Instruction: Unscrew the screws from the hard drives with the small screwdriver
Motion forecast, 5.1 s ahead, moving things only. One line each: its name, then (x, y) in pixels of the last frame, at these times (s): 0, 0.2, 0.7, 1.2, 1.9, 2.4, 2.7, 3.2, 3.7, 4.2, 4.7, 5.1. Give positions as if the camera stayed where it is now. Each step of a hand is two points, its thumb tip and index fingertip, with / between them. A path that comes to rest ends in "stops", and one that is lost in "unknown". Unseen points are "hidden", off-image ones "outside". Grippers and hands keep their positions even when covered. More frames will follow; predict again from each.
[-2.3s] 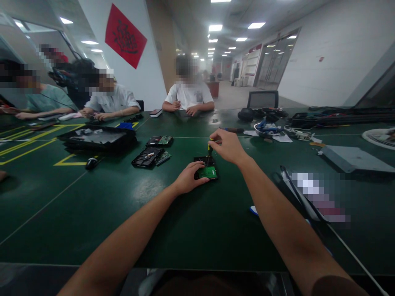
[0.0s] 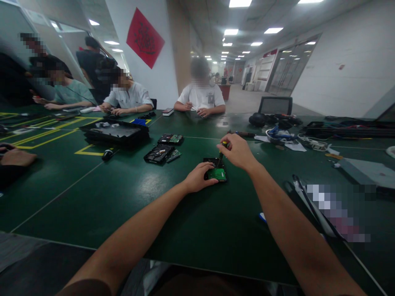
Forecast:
small yellow and black screwdriver: (222, 151) (223, 149) (240, 134) hidden hidden hidden hidden (229, 166) (227, 167) (227, 167) (226, 167) (224, 167)
right hand: (219, 145)/(221, 143) (217, 150)/(219, 142) (233, 134)/(234, 134) (230, 158)/(227, 154) (224, 156)/(226, 155) (225, 156)/(226, 156) (227, 158)/(228, 157) (224, 166)/(224, 166) (223, 168)/(223, 168) (224, 168)/(223, 168) (220, 170)/(220, 168) (218, 178)/(218, 167)

